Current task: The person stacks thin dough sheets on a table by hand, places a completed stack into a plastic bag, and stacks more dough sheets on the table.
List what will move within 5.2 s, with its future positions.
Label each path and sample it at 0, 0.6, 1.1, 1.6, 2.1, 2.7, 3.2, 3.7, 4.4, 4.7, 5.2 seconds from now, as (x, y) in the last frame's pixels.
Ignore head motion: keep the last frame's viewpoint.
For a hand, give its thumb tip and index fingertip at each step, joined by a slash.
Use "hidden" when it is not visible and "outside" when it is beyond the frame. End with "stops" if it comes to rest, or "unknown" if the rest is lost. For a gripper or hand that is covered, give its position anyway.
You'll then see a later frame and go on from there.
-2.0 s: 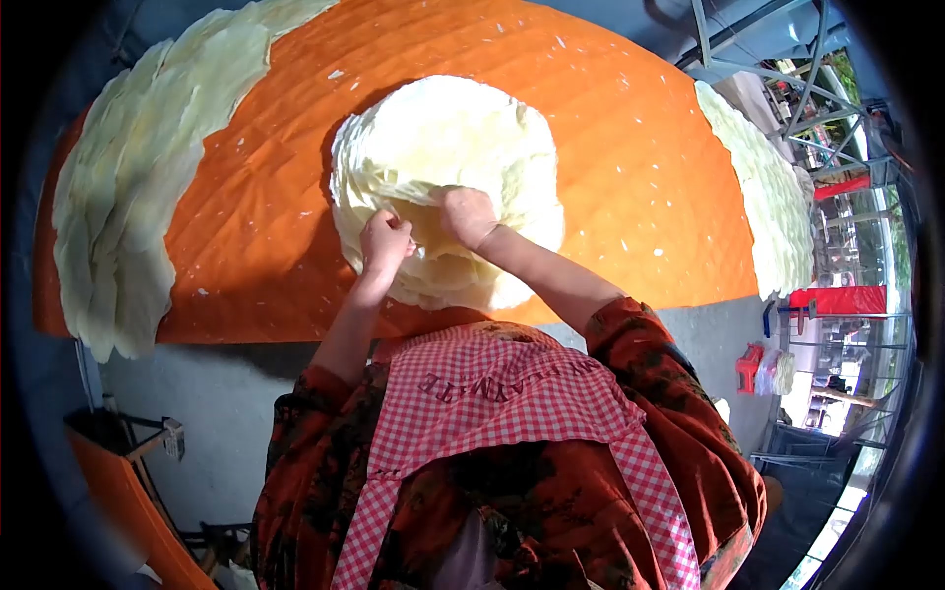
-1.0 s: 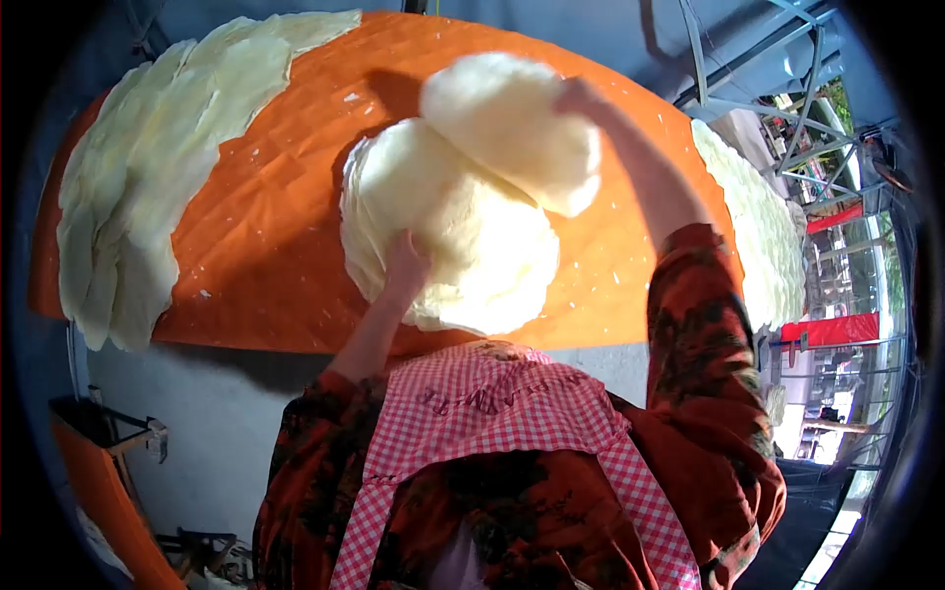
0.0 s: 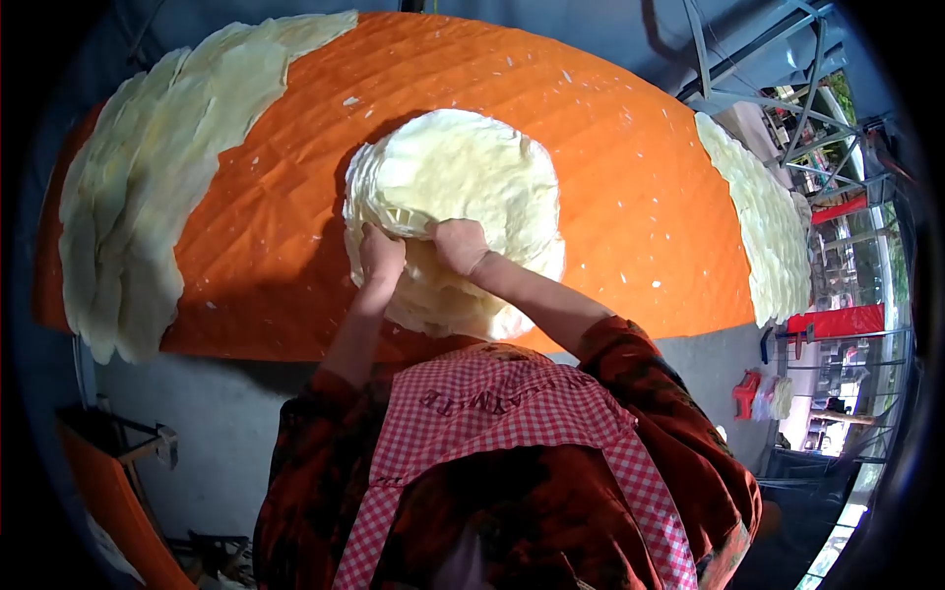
stack of round dough sheets: (461, 174) (461, 185) (495, 162) (474, 235) (475, 244) (475, 228) (477, 227) (533, 193) (512, 231) (544, 221) (626, 254)
left hand: (390, 237)/(373, 226) (389, 217)/(400, 216) (378, 221)/(431, 224) (422, 284)/(432, 277) (428, 273)/(436, 270) (443, 285)/(434, 265) (452, 289)/(443, 269) (430, 241)/(449, 234) (457, 239)/(451, 238) (471, 221)/(469, 220) (604, 261)/(596, 246)
right hand: (439, 239)/(436, 235) (417, 259)/(426, 225) (482, 226)/(487, 207) (545, 162)/(563, 158) (537, 205)/(550, 194) (408, 252)/(417, 247) (402, 275)/(428, 240) (644, 139)/(631, 120) (562, 266)/(578, 253) (600, 243)/(619, 213) (665, 288)/(667, 276)

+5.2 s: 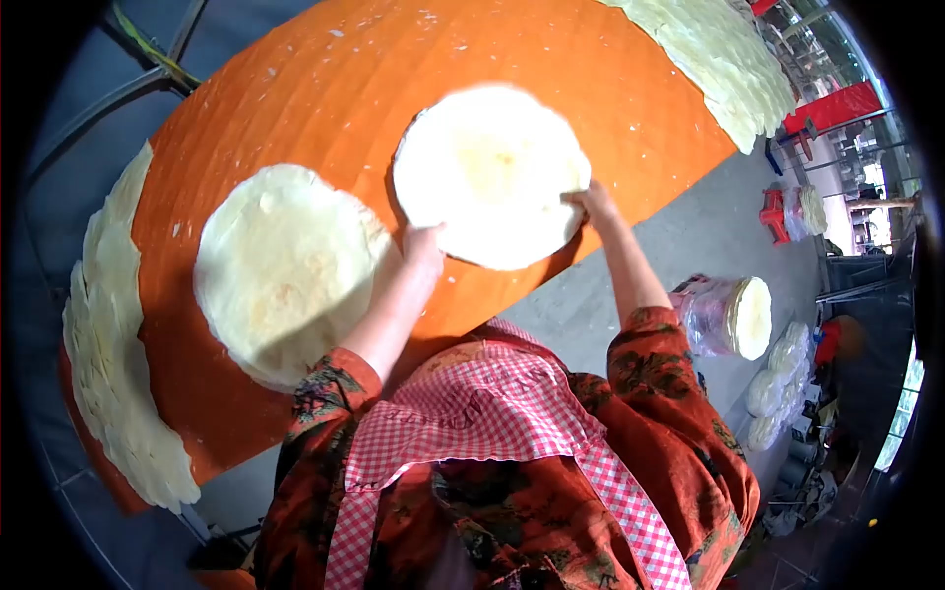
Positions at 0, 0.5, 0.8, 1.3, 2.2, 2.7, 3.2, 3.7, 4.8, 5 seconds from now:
bunch of thin round dough sheets: (292, 274) (292, 274) (292, 274) (293, 284) (284, 274) (283, 275) (275, 293) (291, 297) (233, 61) (211, 195)
left hand: (445, 217)/(433, 201) (447, 220)/(431, 212) (430, 279)/(407, 262) (315, 417)/(319, 411) (322, 350)/(307, 334) (272, 384)/(272, 368) (243, 403)/(232, 375) (274, 400)/(262, 380) (305, 383)/(300, 371) (299, 389)/(293, 374)
right hand: (566, 189)/(567, 169) (576, 183)/(594, 158) (507, 241)/(505, 206) (349, 321)/(324, 325) (341, 327)/(311, 320) (309, 400)/(282, 386) (294, 368)/(265, 359) (304, 405)/(274, 377) (169, 78)/(174, 70) (239, 279)/(235, 275)

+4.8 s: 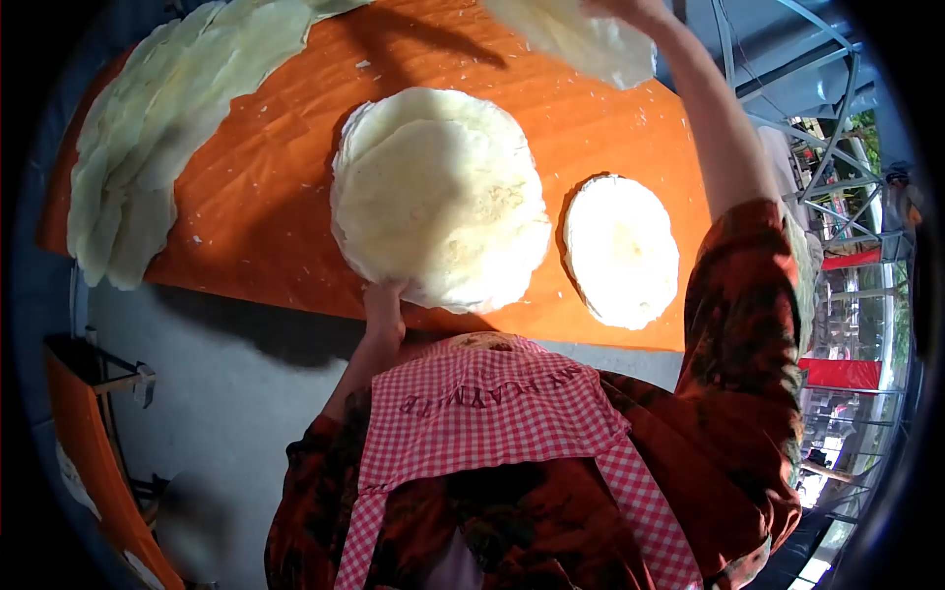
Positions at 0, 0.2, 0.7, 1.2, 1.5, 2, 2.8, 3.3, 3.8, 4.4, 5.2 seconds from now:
bunch of thin round dough sheets: (573, 29) (470, 79) (441, 199) (459, 91) (459, 135) (542, 80) (446, 177) (440, 181) (487, 89) (444, 173) (439, 129)
left hand: (406, 277)/(399, 264) (405, 276)/(402, 260) (413, 269)/(412, 257) (391, 251)/(392, 248) (405, 240)/(405, 238) (439, 210)/(431, 202) (402, 246)/(413, 241) (397, 240)/(412, 244) (407, 233)/(414, 237) (403, 272)/(401, 267) (383, 260)/(375, 251)
right hand: (594, 6)/(598, 6) (505, 155)/(496, 148) (440, 290)/(442, 261) (533, 123)/(516, 109) (498, 175)/(496, 171) (596, 90)/(594, 85) (452, 242)/(448, 235) (423, 260)/(424, 235) (529, 55)/(533, 48) (465, 245)/(462, 243) (511, 154)/(501, 147)

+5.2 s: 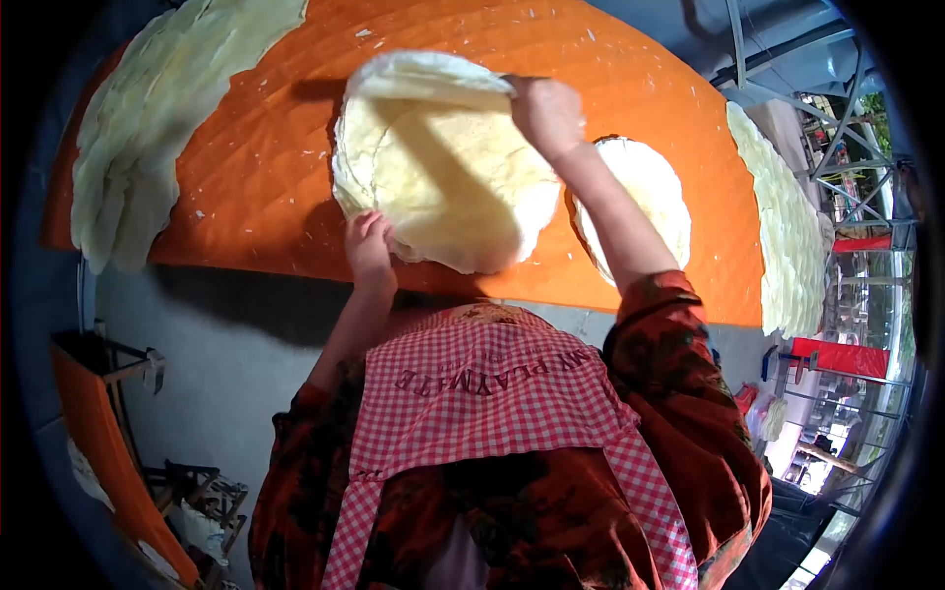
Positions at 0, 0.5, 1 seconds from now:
bunch of thin round dough sheets: (440, 83) (480, 148) (480, 167)
left hand: (386, 218)/(378, 211) (442, 256)/(450, 254) (450, 245)/(459, 237)
right hand: (514, 105)/(504, 99) (511, 221)/(502, 213) (481, 259)/(484, 226)

